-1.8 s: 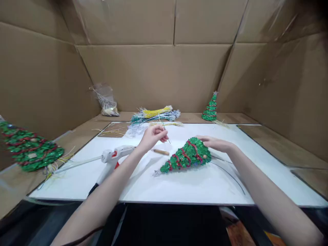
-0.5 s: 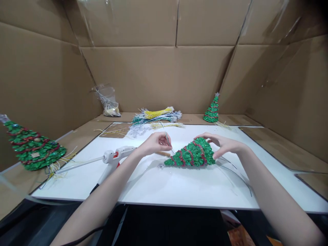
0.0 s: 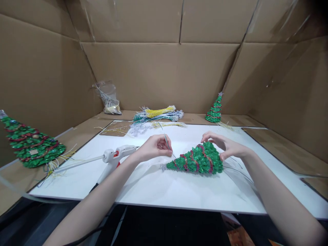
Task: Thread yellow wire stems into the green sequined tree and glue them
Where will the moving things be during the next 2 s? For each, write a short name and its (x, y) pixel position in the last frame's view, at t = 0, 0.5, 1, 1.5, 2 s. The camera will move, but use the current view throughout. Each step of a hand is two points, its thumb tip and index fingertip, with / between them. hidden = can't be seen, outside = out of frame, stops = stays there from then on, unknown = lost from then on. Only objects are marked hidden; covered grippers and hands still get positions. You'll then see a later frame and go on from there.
green sequined tree with red garland: (199, 160) (203, 161) (207, 161) stops
thin green wire stem: (162, 128) (162, 132) (160, 133) (155, 134) (159, 133)
left hand: (174, 155)/(170, 149) (174, 157)/(171, 152) (176, 158)/(175, 153) (179, 162)/(177, 158) (176, 165)/(177, 163)
right hand: (221, 160)/(202, 144) (226, 165)/(202, 147) (235, 173)/(206, 145) (232, 162)/(207, 142) (231, 135)/(223, 142)

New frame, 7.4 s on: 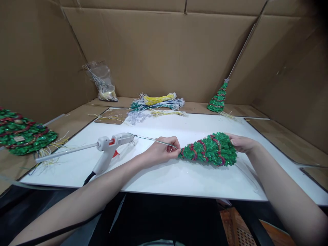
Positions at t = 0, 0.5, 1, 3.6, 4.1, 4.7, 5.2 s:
green sequined tree with red garland: (211, 150) (212, 151) (212, 149) hidden hidden (223, 151) (223, 150)
thin green wire stem: (153, 139) (153, 139) (153, 139) (145, 136) stops
wooden-handled awl: hidden hidden hidden (170, 144) (167, 125) (175, 154) (178, 159)
left hand: (179, 152)/(178, 153) (179, 153)/(179, 154) (180, 153)/(181, 153) (171, 144)/(169, 145) (166, 119)/(173, 137) (175, 150)/(166, 158) (187, 172)/(184, 175)

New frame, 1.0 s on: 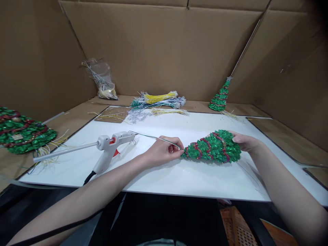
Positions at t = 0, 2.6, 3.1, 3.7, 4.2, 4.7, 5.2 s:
green sequined tree with red garland: (215, 148) hidden hidden (225, 151) (225, 150) (209, 146) (204, 147)
thin green wire stem: (154, 137) (146, 134) stops
wooden-handled awl: hidden (171, 143) (170, 123) (177, 154) (180, 159) hidden hidden
left hand: (181, 152)/(183, 153) (172, 143)/(170, 144) (169, 117)/(175, 136) (177, 149)/(168, 157) (190, 172)/(187, 175) (178, 173)/(186, 174) (179, 176)/(187, 180)

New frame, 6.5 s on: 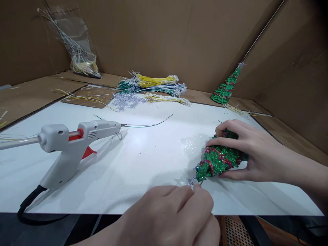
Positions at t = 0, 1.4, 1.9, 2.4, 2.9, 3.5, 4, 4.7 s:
wooden-handled awl: (198, 187) hidden hidden hidden hidden hidden (181, 185) hidden
left hand: (201, 205)/(202, 213) (205, 189)/(203, 203) (197, 192)/(197, 204) (200, 194)/(200, 204) (192, 193)/(200, 202) (199, 196)/(202, 206) (186, 184)/(196, 191) (191, 184)/(200, 194)

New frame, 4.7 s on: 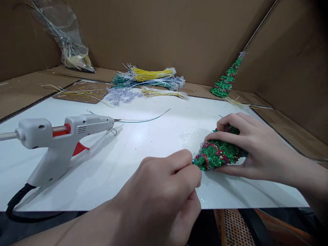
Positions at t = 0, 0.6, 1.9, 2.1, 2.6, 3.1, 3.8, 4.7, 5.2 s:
wooden-handled awl: hidden hidden (194, 172) (189, 175) (174, 182) (178, 182) (184, 181) hidden hidden
left hand: (185, 180)/(195, 189) (193, 184)/(197, 195) (191, 172)/(196, 179) (185, 176)/(191, 183) (178, 178)/(182, 189) (185, 181)/(184, 200) (187, 176)/(185, 189) (190, 179)/(190, 197) (194, 184)/(198, 205)

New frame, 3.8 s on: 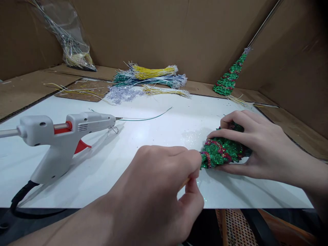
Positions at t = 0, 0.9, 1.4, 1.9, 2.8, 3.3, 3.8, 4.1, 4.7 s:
green sequined tree with red garland: (222, 148) (222, 148) (222, 148) (223, 147) (222, 148) (225, 148) (216, 148) (215, 143) (233, 139)
wooden-handled awl: (188, 180) hidden hidden hidden (187, 155) (190, 147) hidden (186, 101) (184, 120)
left hand: (191, 175)/(189, 188) (194, 178)/(193, 197) (198, 184)/(202, 205) (205, 177)/(209, 201) (193, 153)/(186, 163) (202, 156)/(193, 168) (188, 135)/(183, 146) (171, 112)/(172, 112) (173, 118)/(171, 120)
right hand: (218, 158)/(211, 141) (217, 159)/(210, 141) (217, 159)/(211, 140) (217, 157)/(211, 140) (216, 158)/(210, 140) (215, 160)/(212, 140) (210, 158)/(210, 139) (205, 154)/(207, 134) (226, 126)/(220, 106)

